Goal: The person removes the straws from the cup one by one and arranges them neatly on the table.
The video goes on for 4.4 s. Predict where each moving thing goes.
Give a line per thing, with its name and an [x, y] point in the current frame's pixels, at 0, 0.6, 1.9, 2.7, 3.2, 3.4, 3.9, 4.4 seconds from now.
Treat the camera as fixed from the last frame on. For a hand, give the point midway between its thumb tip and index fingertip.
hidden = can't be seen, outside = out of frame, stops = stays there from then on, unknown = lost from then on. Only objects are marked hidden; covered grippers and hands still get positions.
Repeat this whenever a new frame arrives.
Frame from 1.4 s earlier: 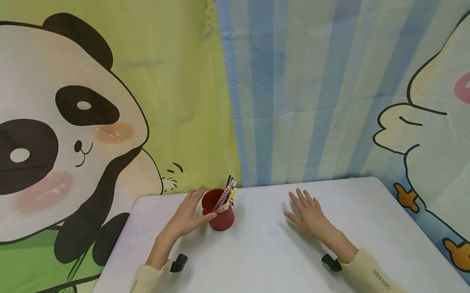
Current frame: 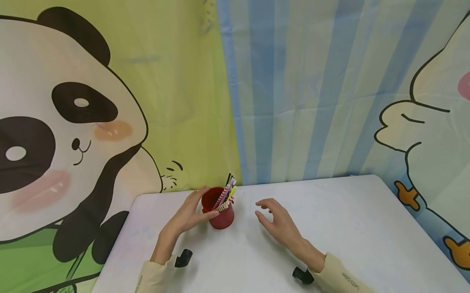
red and white striped straw: [228, 204] [228, 204] [228, 206] [230, 201] [234, 198] [236, 196] [242, 192] [251, 187]
right hand: [254, 211] [237, 210] [225, 208] [228, 200] [236, 196] [237, 195] [245, 191] [256, 186]

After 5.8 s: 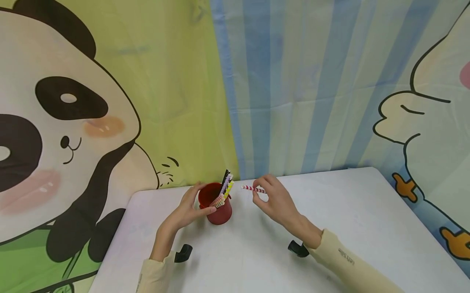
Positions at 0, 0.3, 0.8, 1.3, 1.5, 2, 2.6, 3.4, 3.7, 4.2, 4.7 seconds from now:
red and white striped straw: [259, 190] [258, 191] [268, 192] stops
right hand: [253, 192] [254, 194] [255, 192] [254, 194] [255, 195] [255, 194] [255, 195] [252, 194] [250, 194] [244, 197] [238, 201]

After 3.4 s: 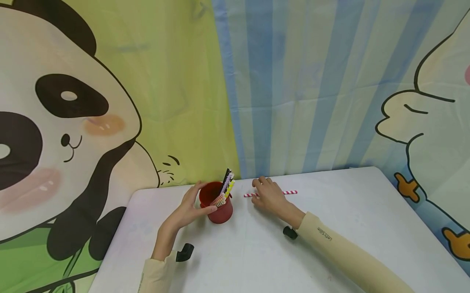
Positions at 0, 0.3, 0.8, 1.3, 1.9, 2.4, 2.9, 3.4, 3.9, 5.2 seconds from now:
right hand: [253, 193] [251, 193] [246, 196] [239, 200] [234, 201] [228, 198] [225, 197] [224, 196] [225, 196] [230, 190]

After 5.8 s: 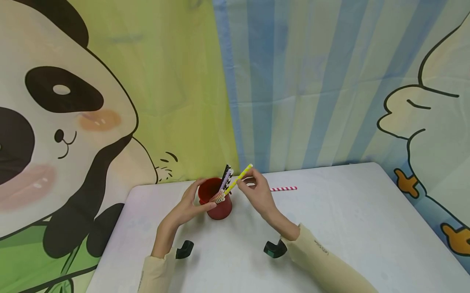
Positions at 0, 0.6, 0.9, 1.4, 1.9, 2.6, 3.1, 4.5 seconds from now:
yellow straw: [236, 181] [244, 176] [252, 173] [260, 171] [261, 174] [263, 191] [271, 198] [271, 198]
right hand: [237, 180] [247, 172] [256, 169] [262, 167] [261, 174] [259, 191] [257, 197] [257, 197]

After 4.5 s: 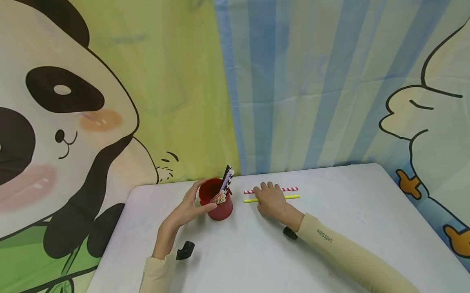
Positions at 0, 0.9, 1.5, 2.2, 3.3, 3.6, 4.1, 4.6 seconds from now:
black and white striped straw: [220, 201] [220, 201] [220, 201] [220, 201] [219, 201] [221, 199] [227, 194] [235, 189]
right hand: [258, 197] [257, 197] [245, 201] [226, 207] [219, 204] [221, 201] [231, 193] [242, 186]

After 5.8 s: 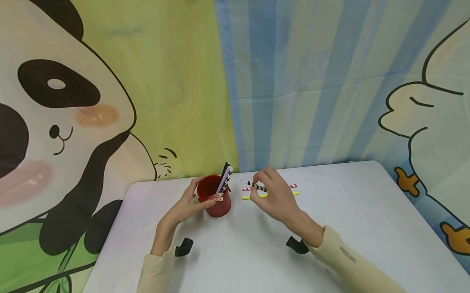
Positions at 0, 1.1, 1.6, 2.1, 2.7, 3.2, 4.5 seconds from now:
black and white striped straw: [261, 188] [273, 203] stops
right hand: [254, 188] [250, 201] [250, 201] [249, 201] [249, 202] [248, 203] [222, 206]

